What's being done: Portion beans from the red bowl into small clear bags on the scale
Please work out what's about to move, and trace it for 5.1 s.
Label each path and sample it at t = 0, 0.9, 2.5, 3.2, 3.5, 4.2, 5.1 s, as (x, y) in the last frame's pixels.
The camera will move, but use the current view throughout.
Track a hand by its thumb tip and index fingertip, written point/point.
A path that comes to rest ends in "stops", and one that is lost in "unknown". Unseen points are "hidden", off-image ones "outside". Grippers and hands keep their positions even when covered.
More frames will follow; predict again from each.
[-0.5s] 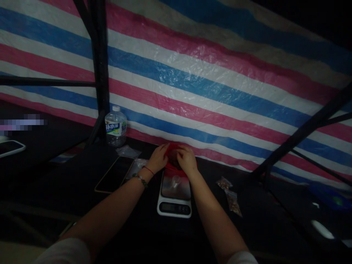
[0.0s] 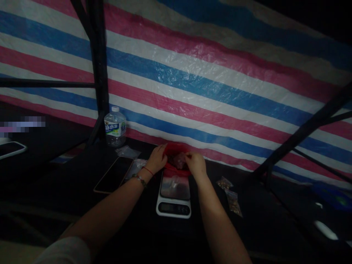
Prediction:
small clear zip bag: (180, 160) (182, 153) (190, 145) (178, 155) (170, 149) (148, 166) hidden
left hand: (165, 155)/(169, 144) (179, 156)/(178, 151) unknown
right hand: (185, 156)/(183, 156) (187, 160)/(188, 158) (199, 142)/(197, 144) (182, 162)/(181, 158) (181, 165)/(180, 161) (203, 168)/(199, 167) (228, 201)/(227, 192)

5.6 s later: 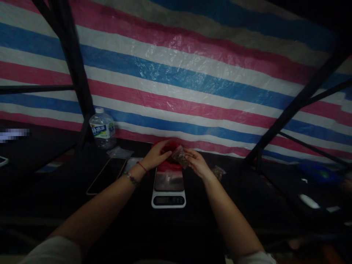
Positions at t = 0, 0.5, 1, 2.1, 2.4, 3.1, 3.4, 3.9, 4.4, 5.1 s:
small clear zip bag of beans: (181, 157) (168, 153) (170, 156) (172, 157) (171, 155) (172, 153) (170, 153) (170, 153) (171, 155) (175, 153)
left hand: (170, 152)/(171, 143) (169, 151)/(168, 150) (172, 158)/(170, 154) (170, 158)/(168, 162) (167, 156)/(167, 160) (162, 150)/(161, 150) (160, 153)/(164, 146) (161, 153)/(166, 146) (161, 153)/(166, 146) (164, 153)/(165, 145)
right hand: (186, 157)/(184, 151) (174, 156)/(170, 154) (170, 161)/(169, 156) (177, 159)/(177, 162) (178, 156)/(175, 158) (179, 154)/(180, 151) (180, 152)/(177, 147) (177, 149)/(174, 144) (179, 148)/(174, 145) (183, 149)/(183, 147)

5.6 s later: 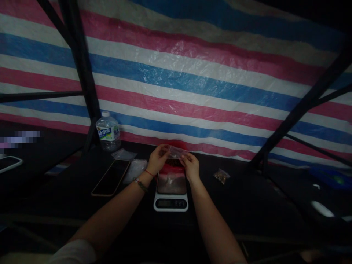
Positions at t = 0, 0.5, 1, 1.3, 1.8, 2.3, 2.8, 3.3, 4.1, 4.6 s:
small clear zip bag of beans: (176, 153) (156, 148) (140, 162) hidden hidden hidden hidden hidden hidden hidden
small clear zip bag of beans: (222, 176) (222, 176) (222, 176) (222, 176) (222, 172) (201, 158) (173, 153) (173, 158) stops
left hand: (169, 152)/(168, 146) (151, 141)/(154, 138) (142, 158)/(146, 153) (151, 168)/(147, 160) (155, 169)/(150, 159) (156, 153)/(158, 146) (168, 150)/(168, 152) (173, 162)/(172, 157) (172, 164)/(174, 159) (167, 157)/(171, 157)
right hand: (182, 156)/(184, 154) (180, 157)/(180, 156) (184, 155)/(183, 155) (189, 154)/(188, 153) (214, 171)/(220, 169) (204, 154)/(201, 151) (184, 153)/(184, 152) (172, 163)/(172, 160) (176, 164)/(176, 167) (180, 162)/(179, 153)

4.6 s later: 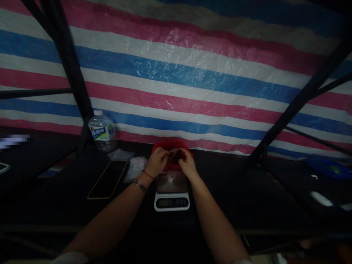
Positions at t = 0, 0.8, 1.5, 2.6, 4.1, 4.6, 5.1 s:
small clear zip bag of beans: (173, 155) (175, 154) (172, 152) (171, 149) hidden hidden hidden
stack of empty clear bags: (135, 169) (135, 169) (135, 169) (135, 169) (137, 173) (137, 183) (126, 194)
left hand: (166, 156)/(170, 155) (168, 155)/(170, 153) (161, 154)/(163, 145) (159, 152)/(161, 144) (139, 169)/(146, 163) (128, 183)/(134, 170) (118, 201)/(117, 178)
right hand: (180, 160)/(178, 150) (180, 156)/(180, 152) (178, 146)/(176, 142) (179, 145)/(178, 145) (132, 197)/(137, 188) (138, 194)/(147, 169) (134, 204)/(132, 193)

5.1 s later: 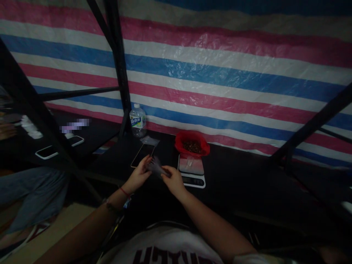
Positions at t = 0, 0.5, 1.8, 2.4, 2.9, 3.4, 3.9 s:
stack of empty clear bags: (156, 167) (156, 170) (158, 172) (168, 169) (191, 181) (190, 188) (196, 205)
left hand: (151, 171)/(149, 155) (151, 175)/(152, 154) (153, 173)/(156, 166) (163, 168)/(163, 167) (183, 174)/(184, 176) (186, 180)/(182, 187) (195, 187)/(187, 190)
right hand: (162, 175)/(160, 167) (158, 178)/(161, 165) (160, 177)/(158, 173) (170, 170)/(171, 172) (182, 172)/(185, 176) (184, 181)/(186, 184) (203, 190)/(204, 194)

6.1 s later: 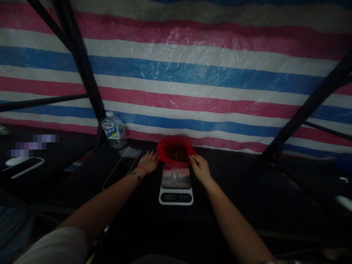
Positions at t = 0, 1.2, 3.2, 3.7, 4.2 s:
tiny clear plastic cup: (175, 175) (175, 175) (174, 172) (172, 149) hidden
left hand: (158, 159)/(159, 153) (164, 160)/(164, 160) (176, 164)/(181, 159) (174, 153)/(176, 148) (173, 156)/(174, 150)
right hand: (191, 158)/(187, 158) (192, 162)/(184, 157) (180, 155)/(174, 154) (173, 158)/(171, 154) (179, 154)/(175, 153)

